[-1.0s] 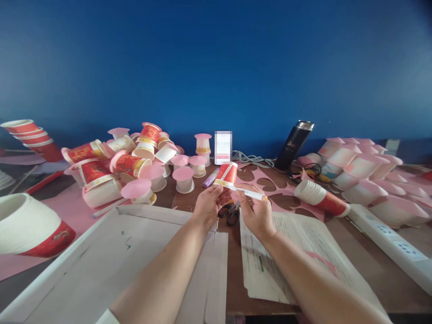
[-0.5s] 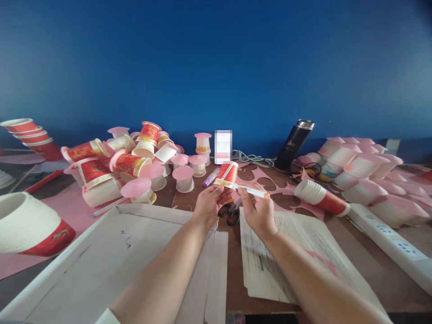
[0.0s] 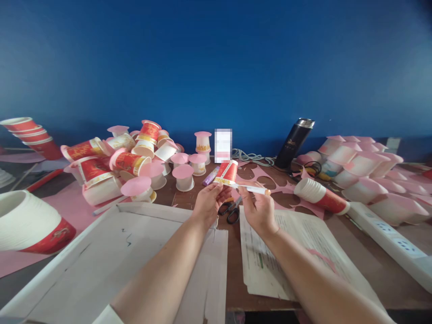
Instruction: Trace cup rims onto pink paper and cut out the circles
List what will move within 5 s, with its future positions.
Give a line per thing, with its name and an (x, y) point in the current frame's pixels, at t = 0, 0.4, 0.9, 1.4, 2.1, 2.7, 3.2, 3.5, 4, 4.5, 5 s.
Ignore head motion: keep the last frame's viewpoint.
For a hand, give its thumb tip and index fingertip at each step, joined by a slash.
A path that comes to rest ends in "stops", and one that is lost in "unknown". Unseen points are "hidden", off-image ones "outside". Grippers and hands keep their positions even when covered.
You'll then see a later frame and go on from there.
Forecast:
red paper cup with yellow rim: (227, 174) (226, 174) (233, 171) (239, 175) (225, 171) stops
left hand: (223, 184)/(225, 183) (222, 184)/(224, 183) (222, 182)/(225, 180) (234, 187)/(238, 185) (228, 182)/(228, 184) (229, 183)/(229, 183) (228, 184)/(230, 184) (226, 183)/(228, 184) (222, 184)/(224, 183) (221, 184)/(222, 183) (220, 184)/(221, 182)

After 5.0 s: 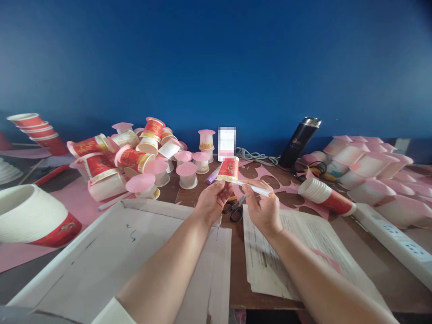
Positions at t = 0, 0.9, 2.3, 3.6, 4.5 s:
red paper cup with yellow rim: (229, 170) (228, 169) (242, 167) (230, 156) (233, 160)
left hand: (224, 182)/(225, 181) (223, 182)/(224, 179) (246, 186)/(249, 184) (224, 177)/(225, 174) (235, 181)/(237, 177)
right hand: (246, 186)/(241, 182) (252, 185)/(250, 175) (248, 179)/(248, 181) (245, 185)/(245, 183) (244, 185)/(243, 183)

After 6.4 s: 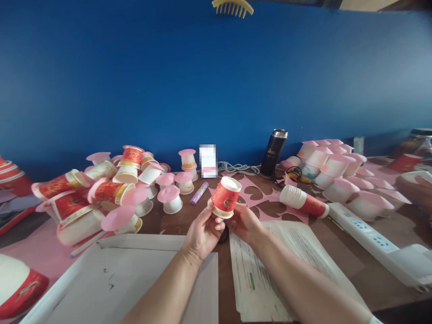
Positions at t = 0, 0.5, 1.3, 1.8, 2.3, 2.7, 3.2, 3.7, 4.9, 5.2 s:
red paper cup with yellow rim: (225, 197) (229, 198) (227, 193) (225, 192) (220, 190) (223, 191) (224, 190) (220, 191) (218, 185) (216, 186)
left hand: (213, 206)/(215, 207) (232, 213)/(237, 213) (221, 208)/(220, 211) (219, 207)/(220, 208) (213, 209)/(212, 206) (215, 209)/(213, 207) (213, 205)/(214, 208) (225, 212)/(225, 198) (227, 204)/(227, 191) (223, 202)/(225, 199)
right hand: (228, 203)/(228, 203) (244, 190)/(240, 183) (243, 188)/(236, 184) (236, 190)/(228, 188) (234, 194)/(231, 188) (234, 198)/(233, 188) (232, 197)/(232, 189) (230, 198)/(231, 187) (231, 197)/(235, 185) (231, 198)/(235, 186)

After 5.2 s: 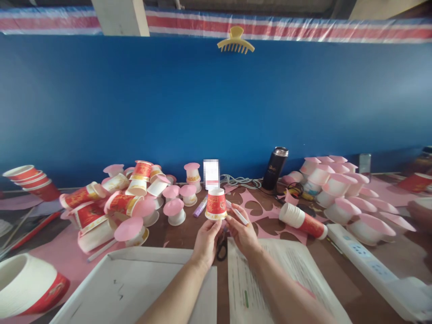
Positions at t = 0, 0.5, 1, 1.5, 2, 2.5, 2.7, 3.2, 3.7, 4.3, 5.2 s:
red paper cup with yellow rim: (216, 204) (184, 209) (192, 221) (194, 223) (192, 225) (187, 226) stops
white glue tube: (240, 215) (237, 214) (247, 210) (247, 211) (252, 210) (250, 210) (249, 210) (248, 211) (248, 220) (247, 227) (258, 196)
left hand: (222, 221)/(224, 217) (181, 229)/(179, 228) (184, 234)/(184, 229) (184, 236)/(186, 229) (183, 235)/(182, 226) unknown
right hand: (230, 217)/(234, 204) (233, 214)/(232, 206) (242, 209)/(242, 203) (244, 209)/(243, 203) (250, 207)/(248, 201) (247, 209)/(245, 202) (247, 209)/(245, 203) (246, 210)/(244, 204) (246, 217)/(243, 210) (246, 226)/(244, 220) (262, 196)/(260, 193)

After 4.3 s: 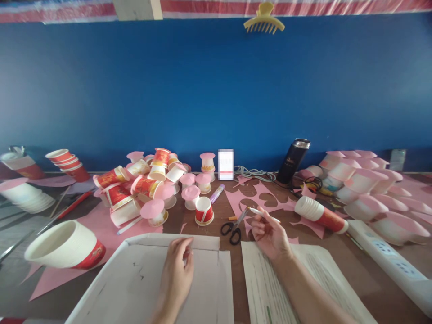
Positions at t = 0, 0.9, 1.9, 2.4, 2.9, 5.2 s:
white glue tube: (265, 215) (279, 185) (291, 180) (289, 192) (280, 192) (271, 194)
left hand: (188, 250)/(192, 239) outside/(286, 298) (281, 266)/(279, 274) unknown
right hand: (264, 213)/(261, 209) (285, 185)/(282, 182) (296, 183)/(297, 186) (293, 193)/(293, 191) (284, 193)/(285, 191) (275, 196)/(274, 192)

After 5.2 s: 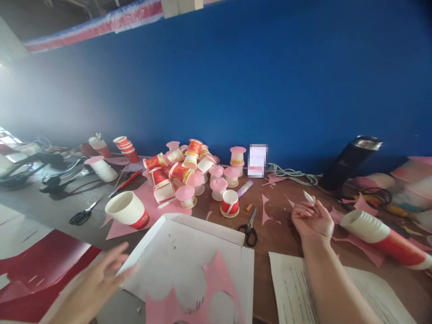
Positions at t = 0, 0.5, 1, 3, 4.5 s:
white glue tube: (311, 199) (309, 199) (303, 197) stops
short stack of red and white cups: (128, 211) (109, 202) (93, 195) (88, 195) (88, 195)
large pink paper sheet: (145, 205) (145, 205) (145, 205) (135, 210) (133, 205)
right hand: (316, 202)/(315, 198) (313, 203)/(314, 199) (307, 201)/(307, 196) stops

